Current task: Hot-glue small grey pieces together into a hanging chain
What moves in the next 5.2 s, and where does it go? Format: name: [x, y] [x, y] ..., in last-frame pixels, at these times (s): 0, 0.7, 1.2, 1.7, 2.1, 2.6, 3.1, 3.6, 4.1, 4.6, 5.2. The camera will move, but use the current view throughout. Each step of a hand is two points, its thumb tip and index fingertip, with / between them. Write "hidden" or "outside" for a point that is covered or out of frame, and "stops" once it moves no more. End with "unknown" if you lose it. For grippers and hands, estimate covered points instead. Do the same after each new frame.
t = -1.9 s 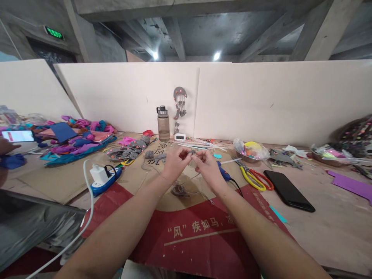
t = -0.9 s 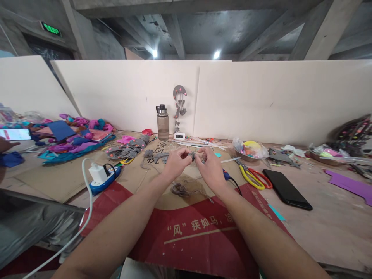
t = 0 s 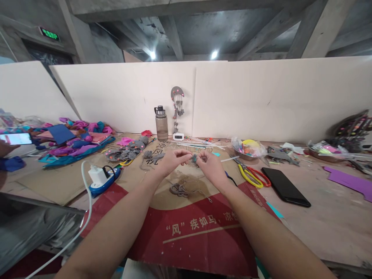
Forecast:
small grey piece with trailing string: [194, 158] [190, 157] [191, 157] [193, 158] [189, 155] [171, 146] [169, 146] [172, 147] [176, 148] stops
blue hot glue gun: [226, 174] [226, 174] [226, 174] [226, 174] [226, 174] [226, 174] [226, 174] [205, 165] [206, 166] [206, 147] [195, 151]
left hand: [191, 157]/[193, 156] [188, 159]/[187, 161] [192, 158]/[189, 159] [195, 160]/[194, 159] [189, 155]/[187, 156] [172, 145]/[170, 147] [171, 145]/[169, 148] [173, 148]/[171, 150] [176, 149]/[174, 151] stops
right hand: [198, 158]/[198, 160] [194, 160]/[193, 155] [194, 159]/[194, 157] [196, 158]/[197, 161] [193, 159]/[193, 158] [187, 163]/[184, 166] [184, 172]/[183, 180] [209, 157]/[212, 157] [210, 167]/[215, 170] [205, 157]/[203, 153] [197, 159]/[197, 158]

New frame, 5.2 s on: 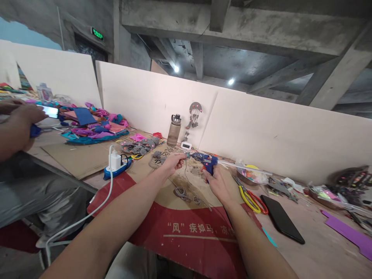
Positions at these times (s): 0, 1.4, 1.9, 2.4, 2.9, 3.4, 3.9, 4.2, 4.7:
small grey piece with trailing string: [187, 155] [189, 157] [188, 156] [187, 154] [189, 154] [199, 162] [201, 163] [201, 164] [201, 166]
blue hot glue gun: [207, 160] [206, 162] [205, 162] [209, 161] [214, 170] [220, 179] hidden hidden hidden
left hand: [189, 156]/[185, 157] [190, 158]/[187, 160] [190, 157]/[186, 159] [188, 154]/[184, 156] [188, 155]/[188, 157] [197, 163]/[198, 163] [199, 164]/[200, 164] stops

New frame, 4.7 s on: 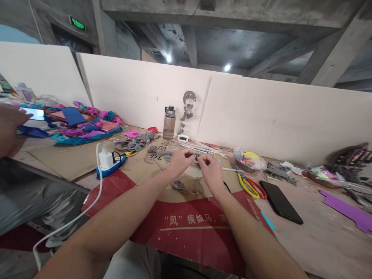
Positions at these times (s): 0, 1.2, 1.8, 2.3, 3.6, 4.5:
left hand: [195, 156]/[196, 157] [202, 160]/[200, 161] [198, 159]/[198, 161] [196, 158]/[195, 159] [198, 158]/[195, 160] [198, 160]/[197, 160]

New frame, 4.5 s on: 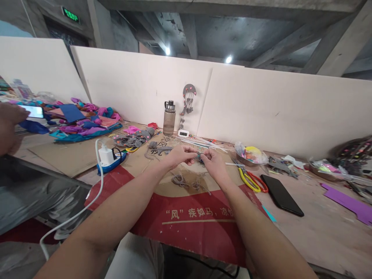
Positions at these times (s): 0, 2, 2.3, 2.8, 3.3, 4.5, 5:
small grey piece with trailing string: [199, 157] [182, 140] [184, 140] [185, 142] [184, 141] [192, 145] [196, 150]
blue hot glue gun: hidden [201, 140] [200, 141] [198, 143] [199, 144] hidden [231, 170]
left hand: [199, 155]/[198, 155] [183, 140]/[179, 143] [184, 140]/[181, 143] [185, 142]/[182, 145] [185, 142]/[181, 146] [191, 147]/[190, 146] [195, 152]/[194, 150]
right hand: [201, 154]/[202, 158] [205, 152]/[204, 151] [201, 154]/[203, 149] stops

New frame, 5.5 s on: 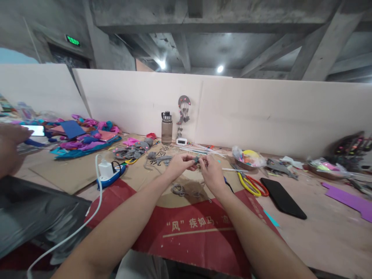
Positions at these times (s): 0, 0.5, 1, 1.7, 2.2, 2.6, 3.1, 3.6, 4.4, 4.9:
small grey piece with trailing string: [196, 160] [197, 161] [195, 162] [197, 163] [196, 167] [193, 162] [193, 161] [197, 161] [187, 154] [181, 148]
blue hot glue gun: [225, 180] [225, 180] [225, 180] [225, 180] [225, 180] [225, 180] [225, 180] [225, 180] [225, 180] [211, 162]
left hand: [198, 162]/[197, 161] [198, 163]/[197, 162] [194, 163]/[195, 164] [197, 164]/[198, 165] [197, 168]/[196, 169] [192, 164]/[192, 163] [193, 162]/[191, 161] [197, 163]/[196, 161] [187, 155]/[186, 156] [181, 149]/[180, 150]
right hand: [201, 160]/[199, 162] [200, 159]/[199, 163] [198, 160]/[198, 165] [199, 162]/[199, 163] [198, 166]/[199, 168] [198, 163]/[197, 160] [196, 161]/[197, 163] [200, 161]/[201, 165] [195, 164]/[193, 170] unknown

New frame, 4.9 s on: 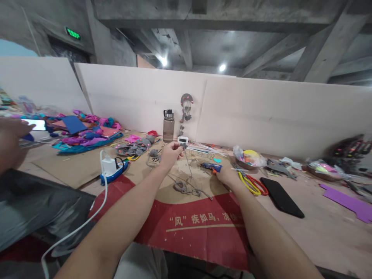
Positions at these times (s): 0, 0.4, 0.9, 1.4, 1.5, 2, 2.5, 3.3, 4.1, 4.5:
small grey piece with trailing string: [184, 146] [184, 146] [185, 145] [186, 146] [186, 146] [185, 145] [185, 146] [196, 153] [196, 155] [199, 159]
blue hot glue gun: [214, 160] [208, 152] [206, 150] [203, 152] [203, 152] [204, 152] [214, 162] [224, 173] [224, 173] hidden
left hand: [184, 147]/[183, 148] [184, 147]/[182, 148] [185, 147]/[183, 149] [186, 148]/[185, 150] [186, 147]/[184, 150] [185, 147]/[183, 149] [186, 147]/[184, 149] [195, 155]/[194, 156] [195, 156]/[194, 159] [198, 162]/[199, 162]

